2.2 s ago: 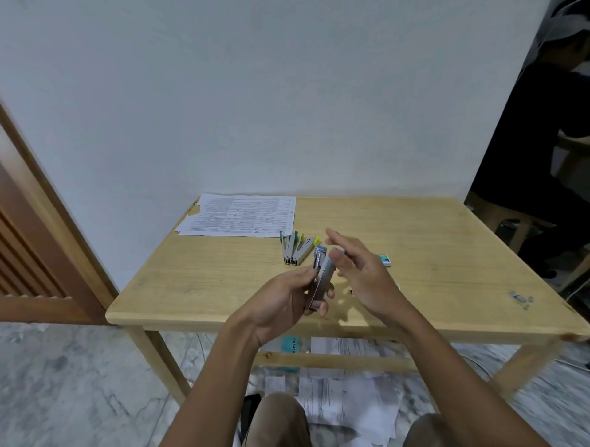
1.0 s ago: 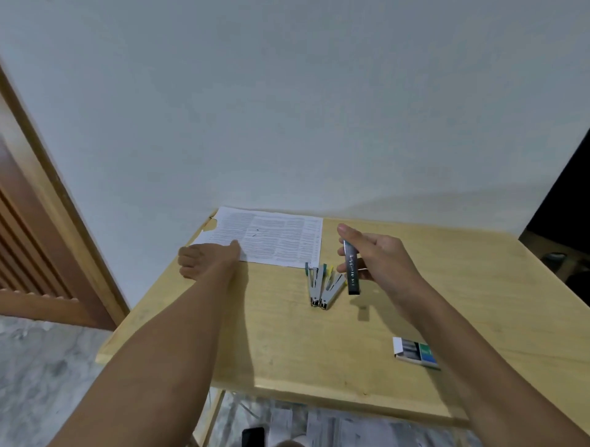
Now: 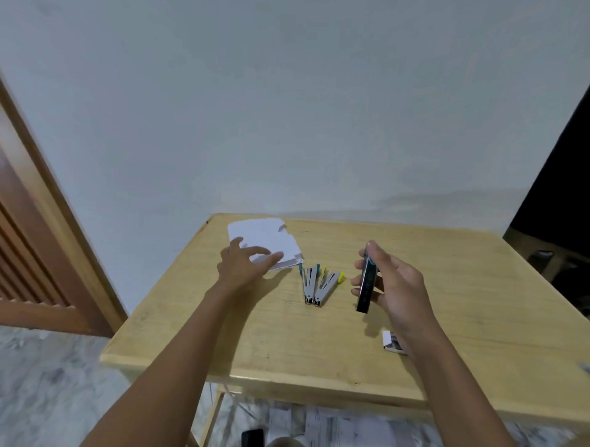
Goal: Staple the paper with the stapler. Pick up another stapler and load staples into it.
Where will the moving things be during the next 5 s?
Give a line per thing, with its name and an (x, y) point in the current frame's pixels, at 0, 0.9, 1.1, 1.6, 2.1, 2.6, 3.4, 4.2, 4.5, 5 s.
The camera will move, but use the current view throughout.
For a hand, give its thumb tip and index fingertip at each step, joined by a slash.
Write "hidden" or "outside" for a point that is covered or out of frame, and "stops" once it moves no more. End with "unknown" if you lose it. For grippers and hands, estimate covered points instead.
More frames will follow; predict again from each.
grey stapler with blue tips: (367, 283) (371, 273) (354, 290) (376, 308) (355, 371) (353, 360) (354, 357) (380, 351) (385, 335) (365, 250)
white printed paper: (265, 241) (254, 220) (268, 233) (304, 289) (307, 301) (306, 305) (297, 294) (240, 263) (234, 258) (242, 250)
left hand: (280, 256)/(271, 254) (241, 224)/(242, 219) (249, 234)/(257, 223) (317, 298)/(322, 312) (323, 302)/(334, 333) (329, 309)/(338, 316) (313, 298)/(319, 302) (254, 277)/(209, 275) (246, 282)/(203, 264) (255, 272)/(248, 273)
right hand: (370, 244)/(355, 255) (368, 236)/(357, 259) (335, 243)/(328, 266) (342, 290)/(358, 309) (354, 326)/(331, 346) (343, 312)/(333, 320) (351, 307)/(334, 315) (378, 309)/(365, 331) (375, 308)/(367, 319) (358, 249)/(368, 256)

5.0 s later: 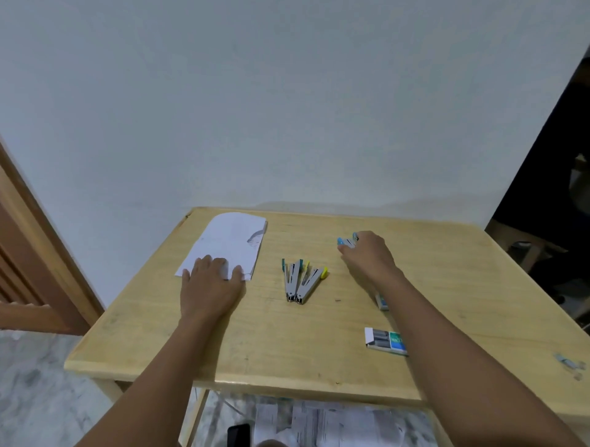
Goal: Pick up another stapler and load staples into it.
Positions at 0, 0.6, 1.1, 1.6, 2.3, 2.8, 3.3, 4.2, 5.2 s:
grey stapler with blue tips: (348, 243) (342, 238) (336, 229) stops
grey stapler with yellow tips: (311, 284) (311, 284) (311, 284) (307, 284) (311, 284) (330, 306) (357, 353) (350, 370) (312, 381)
left hand: (235, 268)/(229, 269) (237, 266)/(226, 261) (238, 266)/(226, 261) (233, 267)/(221, 265) (234, 263)/(220, 251) (321, 287)/(333, 293) (353, 324)/(367, 323) (355, 330)/(359, 329) (299, 296)/(319, 336)
right hand: (342, 243)/(352, 249) (348, 251)/(349, 235) (337, 239)/(338, 234) (317, 268)/(328, 283) (314, 264)/(324, 261) (341, 283)/(349, 274) (372, 311)/(367, 297) (362, 325)/(360, 311) (341, 339)/(336, 327)

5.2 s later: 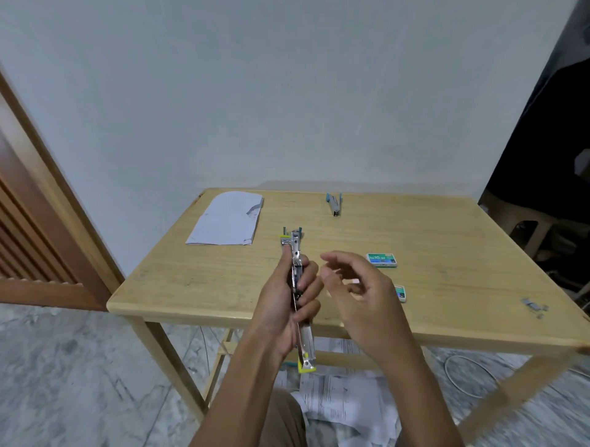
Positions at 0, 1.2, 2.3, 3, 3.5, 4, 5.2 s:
grey stapler with yellow tips: (298, 300) (313, 310) (316, 319) (308, 308) (307, 315) (306, 312) (298, 292)
left hand: (290, 241)/(305, 270) (311, 253)/(326, 286) (325, 261)/(334, 290) (304, 252)/(314, 290) (312, 255)/(318, 291) (309, 256)/(316, 290) (306, 249)/(311, 265)
right hand: (322, 270)/(318, 260) (321, 267)/(320, 266) (339, 273)/(340, 279) (315, 306)/(332, 319) (314, 269)/(315, 244) (319, 274)/(301, 285) (362, 249)/(345, 238)

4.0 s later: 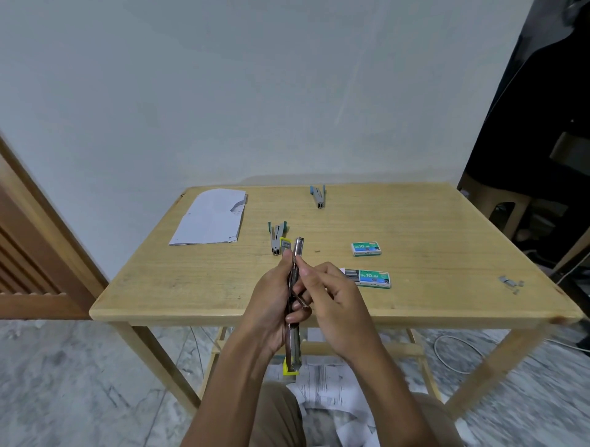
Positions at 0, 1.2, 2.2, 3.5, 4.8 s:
grey stapler with yellow tips: (292, 304) (285, 285) stops
strip of staples: hidden hidden (350, 273) (350, 272) (292, 250)
left hand: (292, 249)/(301, 282) (291, 242)/(296, 258) (286, 241)/(291, 255) (287, 239)/(291, 256) (298, 245)/(305, 254)
right hand: (302, 266)/(286, 278) (346, 238)/(329, 229) (351, 269)/(350, 267) (350, 271)/(343, 263) (293, 247)/(292, 247)

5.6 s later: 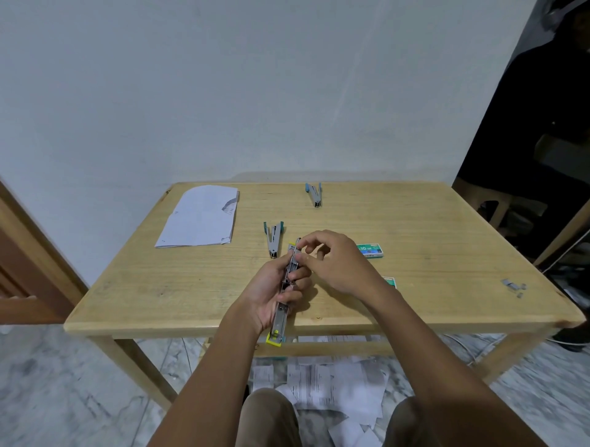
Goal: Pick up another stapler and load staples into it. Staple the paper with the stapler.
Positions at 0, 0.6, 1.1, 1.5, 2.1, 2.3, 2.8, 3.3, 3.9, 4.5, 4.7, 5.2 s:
grey stapler with yellow tips: (285, 292) (286, 291) (286, 291) (288, 290) (287, 289) (286, 288) (287, 289) (288, 288) (304, 264) (299, 265) (300, 267) (327, 223)
left hand: (299, 250)/(304, 263) (299, 251)/(310, 264) (298, 252)/(309, 262) (297, 251)/(306, 262) (292, 248)/(304, 264) (292, 248)/(306, 266) (292, 250)/(308, 263) (289, 249)/(304, 262) (304, 248)/(321, 261) (291, 242)/(325, 267) (290, 241)/(327, 269) (201, 209)/(204, 223)
right hand: (294, 252)/(295, 249) (299, 253)/(296, 257) (306, 260)/(298, 256) (307, 251)/(300, 243) (297, 280)/(296, 273) (299, 268)/(296, 261) (292, 253)/(290, 258) (290, 284)/(289, 278) (311, 247)/(306, 241) (297, 231)/(290, 251) (300, 233)/(294, 250) (315, 186)/(314, 196)

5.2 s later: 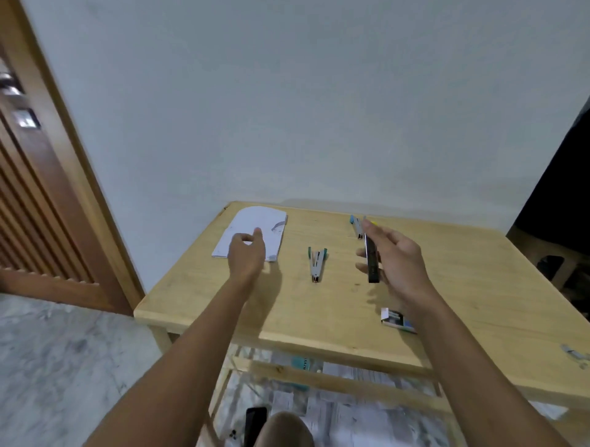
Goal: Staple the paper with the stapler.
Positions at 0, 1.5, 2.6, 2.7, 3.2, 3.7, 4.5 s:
grey stapler with yellow tips: (372, 255) (358, 263) (377, 288) (373, 291) (344, 324) (346, 326) (346, 331)
white printed paper: (253, 230) (306, 220) (320, 241) (315, 247) (306, 248) (311, 253) (317, 255)
left hand: (256, 228)/(256, 241) (266, 228)/(266, 247) (322, 271)/(328, 269) (330, 278)/(331, 270) (324, 277)/(326, 279) (329, 284)/(328, 279) (320, 283)/(325, 281)
right hand: (365, 220)/(362, 229) (321, 238)/(341, 226) (350, 260)/(348, 264) (346, 264)/(342, 272) (344, 285)/(319, 291) (346, 281)/(323, 286) (338, 284)/(324, 282)

